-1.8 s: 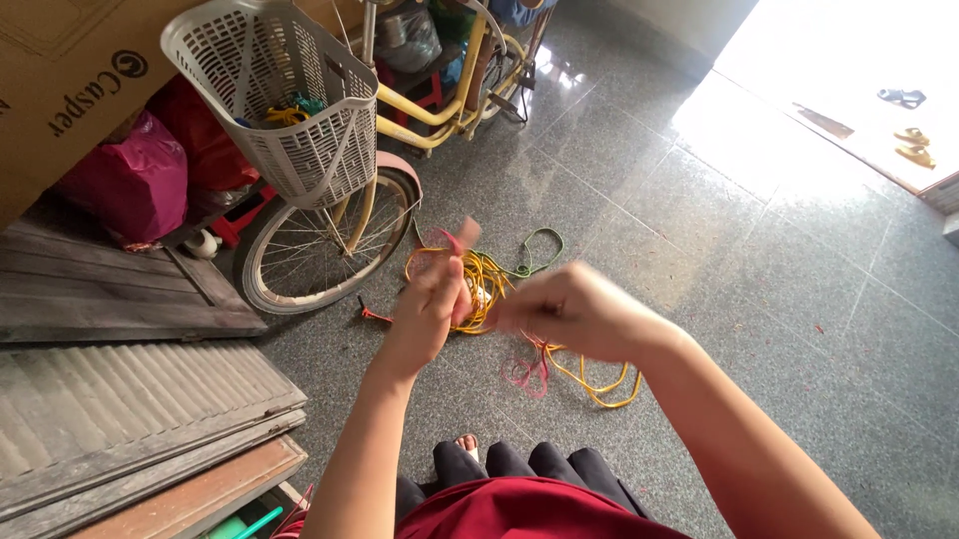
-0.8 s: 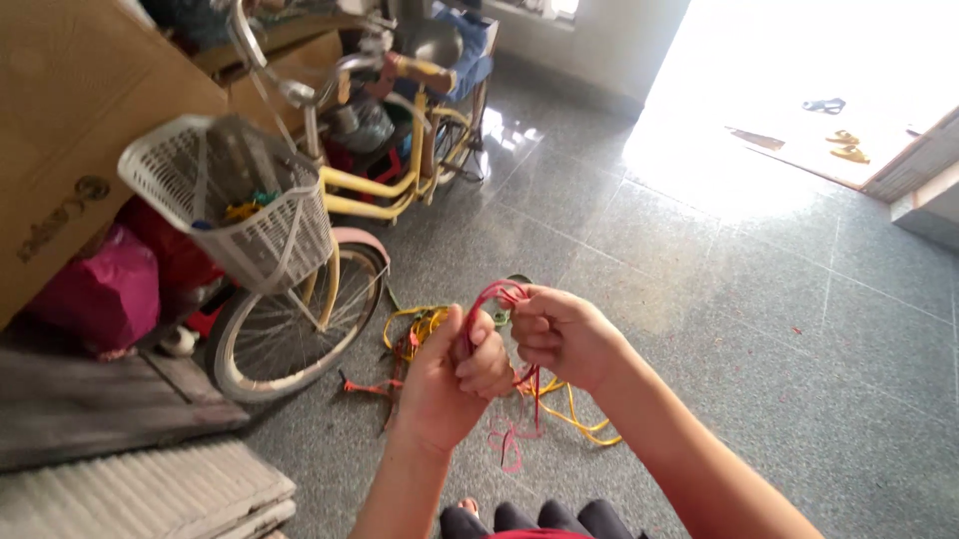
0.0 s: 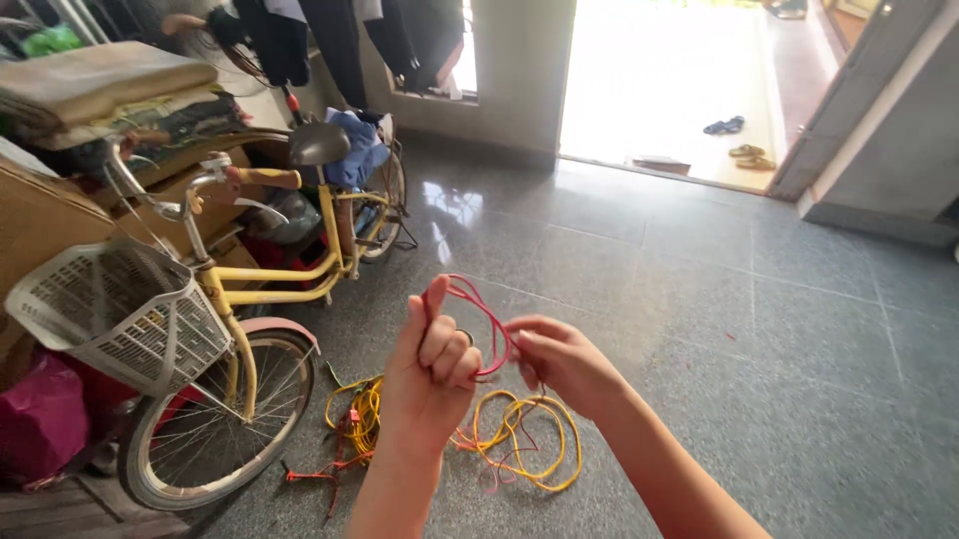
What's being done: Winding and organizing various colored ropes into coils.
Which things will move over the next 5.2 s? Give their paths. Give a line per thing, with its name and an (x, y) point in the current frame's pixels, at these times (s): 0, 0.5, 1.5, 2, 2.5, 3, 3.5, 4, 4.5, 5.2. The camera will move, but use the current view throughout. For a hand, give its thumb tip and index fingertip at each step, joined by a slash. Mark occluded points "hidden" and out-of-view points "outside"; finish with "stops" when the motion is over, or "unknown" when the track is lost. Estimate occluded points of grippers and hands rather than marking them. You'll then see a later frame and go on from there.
red cord: (474, 323) (373, 327) (542, 410) (509, 376) (491, 374) (498, 391) (323, 366) (366, 390) (486, 398) (500, 417)
left hand: (413, 302)/(446, 285) (364, 308)/(350, 272) (499, 382)/(526, 412) (474, 366)/(496, 381) (448, 352)/(479, 365) (447, 361)/(474, 373) (254, 373)/(264, 352) (294, 385)/(317, 365) (471, 383)/(495, 402) (442, 387)/(464, 412)
right hand: (525, 333)/(506, 330) (505, 405)/(490, 390) (539, 398)/(492, 347) (522, 344)/(519, 364) (508, 330)/(495, 355) (509, 342)/(490, 365) (512, 405)/(502, 392) (515, 454)/(498, 450) (510, 382)/(498, 372) (505, 389)/(487, 395)

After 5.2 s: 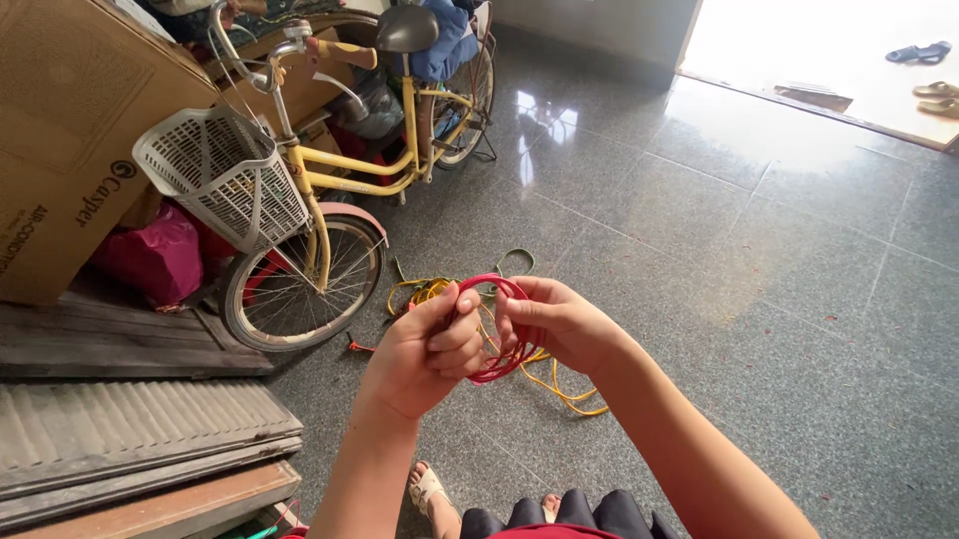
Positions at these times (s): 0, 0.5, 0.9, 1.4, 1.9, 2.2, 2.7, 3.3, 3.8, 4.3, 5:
red cord: (498, 325) (497, 312) (494, 310) (380, 261) (387, 274) (485, 323) (512, 344) (513, 338) (495, 324) (452, 307) (346, 299)
left hand: (443, 284)/(458, 311) (460, 273)/(486, 288) (439, 280)/(461, 295) (310, 250)/(327, 256) (399, 267)/(425, 286) (470, 302)/(494, 345) (451, 302)/(468, 335) (460, 304)/(479, 324) (446, 292)/(463, 312) (394, 279)/(411, 299) (312, 284)/(331, 287)
right hand: (511, 301)/(494, 304) (525, 265)/(517, 291) (517, 267)/(490, 291) (523, 326)/(517, 333) (493, 384)/(487, 374) (503, 307)/(498, 287) (504, 296)/(481, 300) (499, 286)/(493, 306) (513, 288)/(502, 311) (513, 301)/(495, 307) (494, 385)/(478, 374)

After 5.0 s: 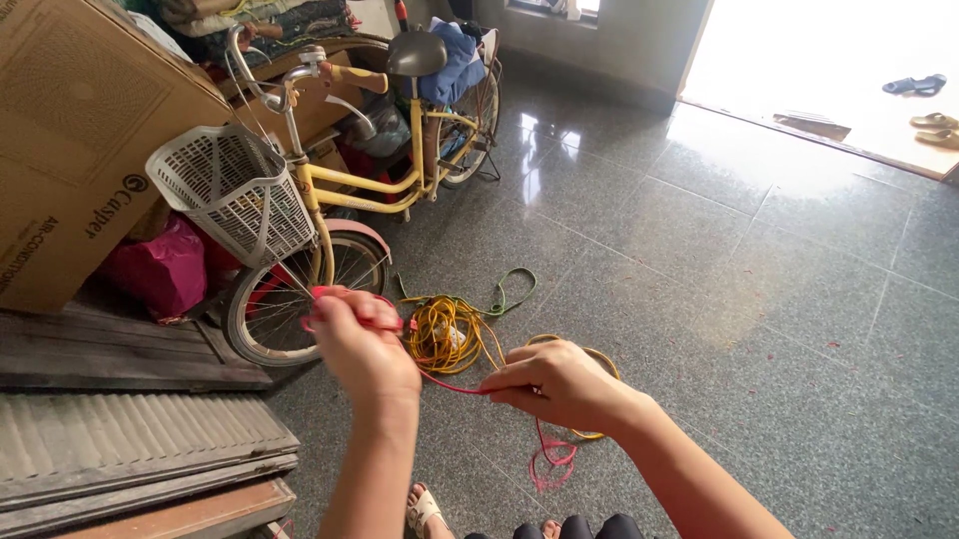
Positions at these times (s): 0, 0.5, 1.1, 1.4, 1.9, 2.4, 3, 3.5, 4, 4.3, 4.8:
red cord: (354, 310) (506, 341) (525, 347) (507, 336) (506, 343) (458, 317) (369, 292) (489, 318) (524, 362) (507, 341) (531, 340)
left hand: (321, 293)/(339, 298) (490, 318)/(514, 347) (468, 310)/(489, 341) (460, 304)/(484, 323) (470, 315)/(487, 334) (404, 288)/(423, 304) (337, 292)/(352, 287) (481, 319)/(500, 335) (474, 319)/(491, 353) (459, 304)/(480, 332) (496, 302)/(512, 322)
right hand: (497, 399)/(481, 388) (513, 342)/(512, 311) (549, 300)/(507, 313) (529, 302)/(514, 310) (529, 304)/(523, 321) (532, 333)/(525, 337) (513, 367)/(503, 355) (497, 359)/(493, 348) (518, 314)/(499, 275) (522, 309)/(500, 303) (546, 294)/(528, 315)

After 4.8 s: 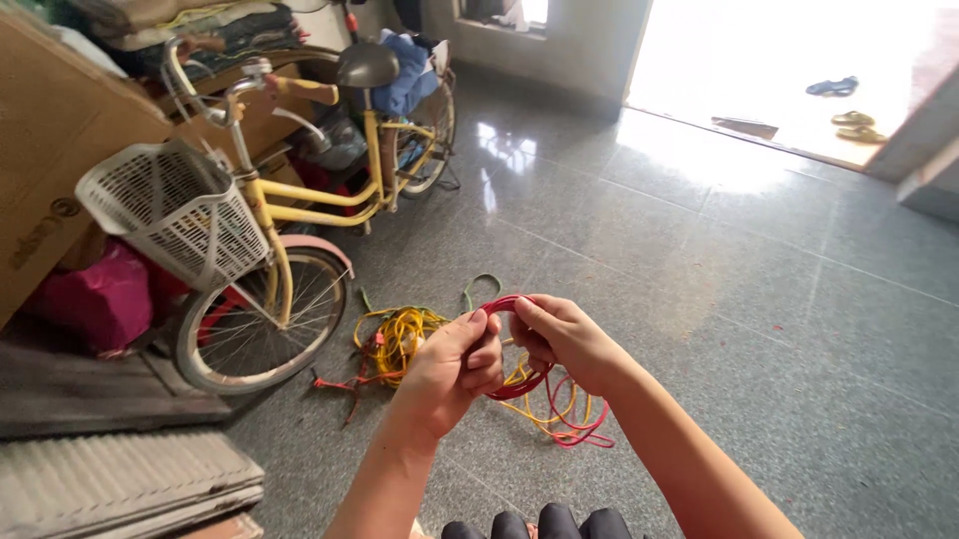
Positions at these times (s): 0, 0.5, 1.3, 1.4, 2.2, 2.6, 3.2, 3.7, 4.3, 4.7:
red cord: (512, 347) (589, 331) (519, 277) (501, 271) (350, 246) (409, 319) (395, 281) (309, 243) (377, 277) (388, 286)
left hand: (476, 311)/(494, 330) (562, 283)/(589, 307) (490, 226)/(488, 251) (467, 219)/(466, 242) (354, 249)/(373, 267) (412, 306)/(423, 322) (343, 242)/(349, 262) (276, 214)/(278, 229) (354, 240)/(357, 256) (378, 255)/(378, 275)
right hand: (524, 301)/(507, 322) (620, 284)/(606, 309) (571, 296)/(529, 298) (546, 328)/(537, 323) (376, 352)/(366, 335) (397, 325)/(404, 300) (640, 323)/(626, 309) (671, 373)/(679, 370) (528, 423)/(557, 356) (488, 341)/(545, 342)

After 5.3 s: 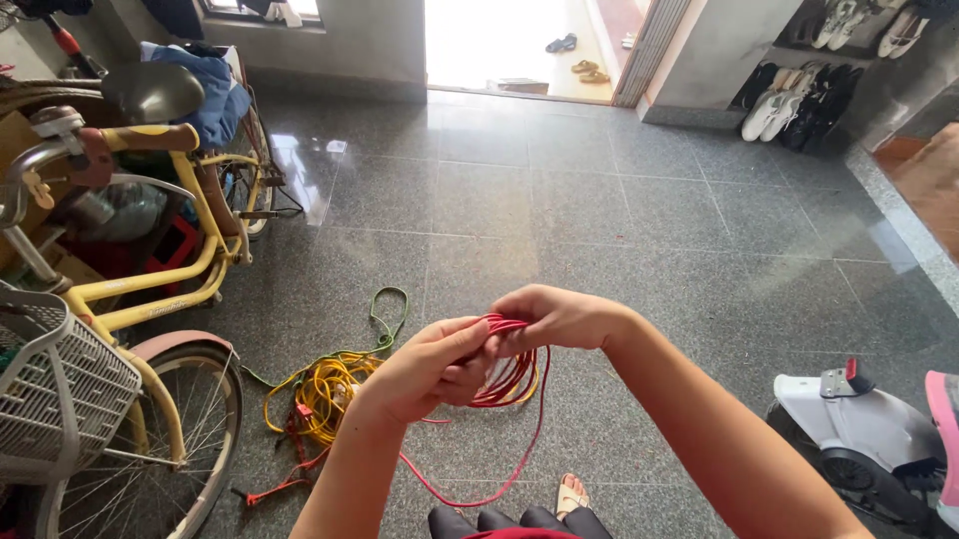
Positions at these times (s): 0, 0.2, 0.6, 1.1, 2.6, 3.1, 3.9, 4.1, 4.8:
red cord: (506, 364) (506, 356) (498, 350) (377, 285) (523, 351) (523, 345) (345, 282) (383, 273) (539, 372)
left hand: (478, 323)/(482, 355) (474, 327)/(485, 343) (452, 303)/(468, 332) (307, 259)/(333, 273) (492, 323)/(500, 342) (480, 309)/(497, 325) (318, 279)/(331, 286) (423, 276)/(423, 273) (521, 354)/(529, 375)
right hand: (493, 354)/(493, 350) (503, 323)/(489, 337) (495, 297)/(480, 328) (499, 367)/(483, 351) (534, 302)/(499, 310) (533, 281)/(541, 329) (511, 379)/(504, 360) (487, 407)/(481, 388) (525, 319)/(520, 310)

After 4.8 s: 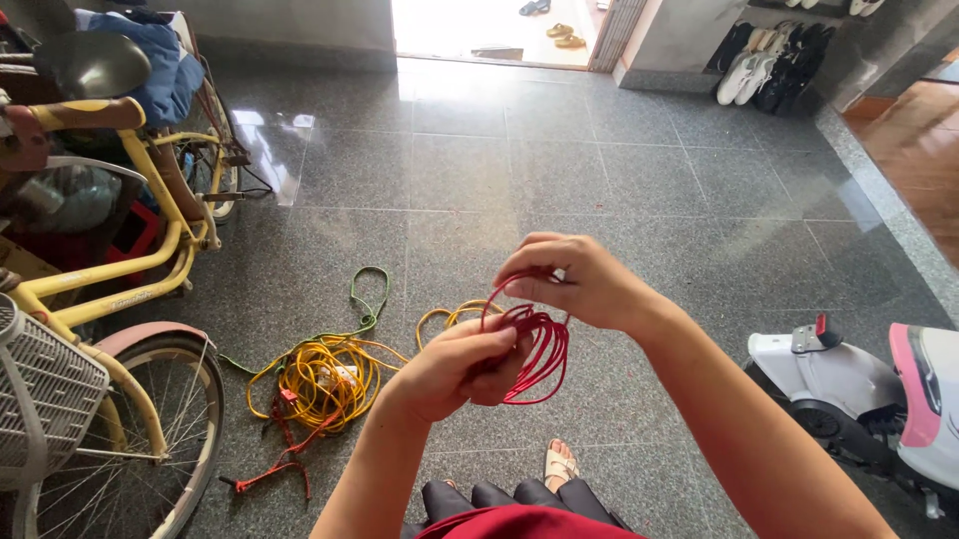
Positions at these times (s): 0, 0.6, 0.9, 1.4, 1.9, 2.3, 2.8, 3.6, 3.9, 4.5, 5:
red cord: (527, 347) (521, 335) (520, 320) (524, 309) (533, 335) (537, 343) (531, 347) (473, 324) (466, 314) (507, 266) (608, 260)
left hand: (509, 330)/(517, 350) (494, 317)/(510, 326) (523, 341)/(516, 322) (488, 284)/(511, 298) (508, 288)/(514, 318) (516, 304)/(530, 339) (513, 312)/(520, 347) (431, 283)/(454, 297) (418, 274)/(430, 300) (471, 248)/(477, 251) (582, 258)/(580, 259)
right hand: (511, 294)/(505, 285) (513, 282)/(497, 284) (531, 261)/(512, 266) (559, 249)/(528, 251) (578, 240)/(552, 250) (564, 243)/(549, 249) (514, 277)/(512, 265) (513, 326)/(487, 319) (502, 309)/(505, 279) (543, 260)/(532, 248) (581, 210)/(562, 211)

